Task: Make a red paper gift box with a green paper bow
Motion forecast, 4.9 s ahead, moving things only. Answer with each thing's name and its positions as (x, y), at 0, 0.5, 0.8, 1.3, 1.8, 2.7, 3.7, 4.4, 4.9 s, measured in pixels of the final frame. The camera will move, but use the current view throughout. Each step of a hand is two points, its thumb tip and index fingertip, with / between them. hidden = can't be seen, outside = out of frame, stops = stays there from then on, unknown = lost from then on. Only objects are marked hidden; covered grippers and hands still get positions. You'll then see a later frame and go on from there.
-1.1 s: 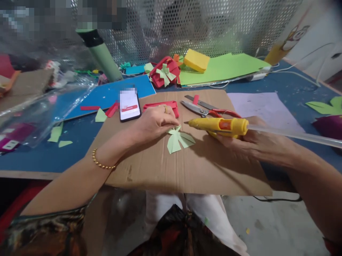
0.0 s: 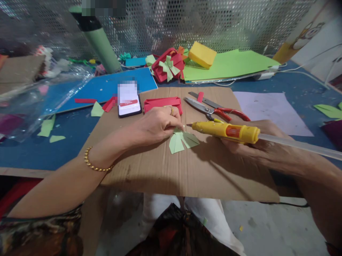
yellow hot glue gun: (227, 132) (227, 133) (225, 136) (222, 138) (222, 139) (211, 140) stops
left hand: (177, 126)/(185, 134) (177, 125)/(184, 133) (176, 124)/(185, 132) (174, 121)/(185, 128) (177, 125)/(187, 132) (176, 125)/(187, 131) (165, 105)/(179, 107) (170, 119)/(180, 128) (175, 127)/(182, 132)
right hand: (224, 141)/(233, 147) (223, 142)/(235, 149) (221, 147)/(234, 151) (221, 145)/(228, 149) (220, 146)/(227, 151) (212, 148)/(220, 151) (208, 147)/(220, 152) (208, 147)/(218, 151) (209, 148)/(217, 151)

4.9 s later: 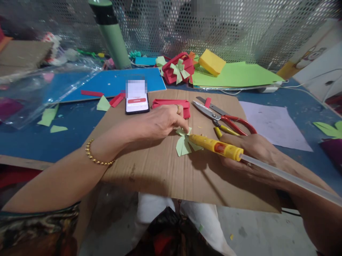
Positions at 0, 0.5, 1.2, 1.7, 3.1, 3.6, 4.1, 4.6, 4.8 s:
left hand: (182, 129)/(188, 135) (181, 130)/(185, 136) (179, 127)/(186, 135) (180, 124)/(185, 131) (176, 122)/(182, 126) (173, 145)/(172, 144) (175, 145)/(176, 149) unknown

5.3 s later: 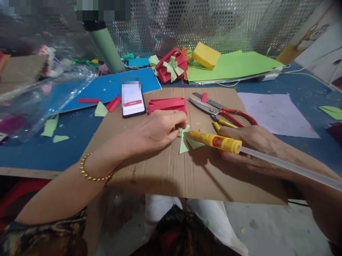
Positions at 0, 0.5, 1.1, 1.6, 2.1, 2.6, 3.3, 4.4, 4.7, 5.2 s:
yellow hot glue gun: (215, 141) (216, 140) (216, 138) (215, 137) (215, 136) (213, 135) (217, 133) (225, 134) (223, 132) (219, 132)
right hand: (213, 148)/(228, 153) (216, 146)/(227, 152) (218, 144)/(225, 150) (218, 144)/(225, 149) (216, 144)/(226, 148) (216, 143)/(225, 147) (216, 142)/(223, 146) (220, 144)/(232, 151) (218, 142)/(228, 149) (217, 142)/(226, 148)

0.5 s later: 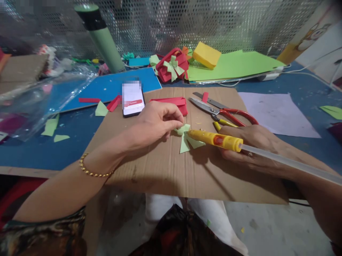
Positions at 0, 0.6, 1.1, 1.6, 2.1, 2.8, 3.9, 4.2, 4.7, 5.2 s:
yellow hot glue gun: (216, 139) (217, 137) (216, 137) (216, 136) (214, 135) (217, 133) (226, 133) (224, 132) (220, 131) (218, 132)
right hand: (217, 145)/(228, 152) (219, 144)/(226, 150) (219, 143)/(226, 149) (217, 144)/(227, 148) (217, 142)/(226, 147) (217, 142)/(224, 146) (221, 143)/(233, 151) (219, 141)/(229, 149) stops

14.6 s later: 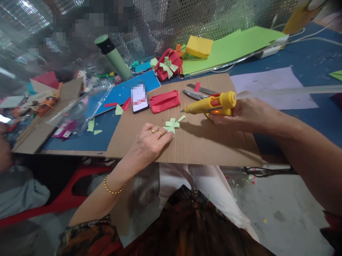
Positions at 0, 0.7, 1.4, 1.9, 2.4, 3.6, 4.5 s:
left hand: (168, 136)/(170, 137) (170, 137)/(171, 137) (166, 137)/(169, 141) (168, 132)/(170, 135) (168, 128)/(174, 129) (173, 130)/(169, 133) (169, 126)/(171, 129)

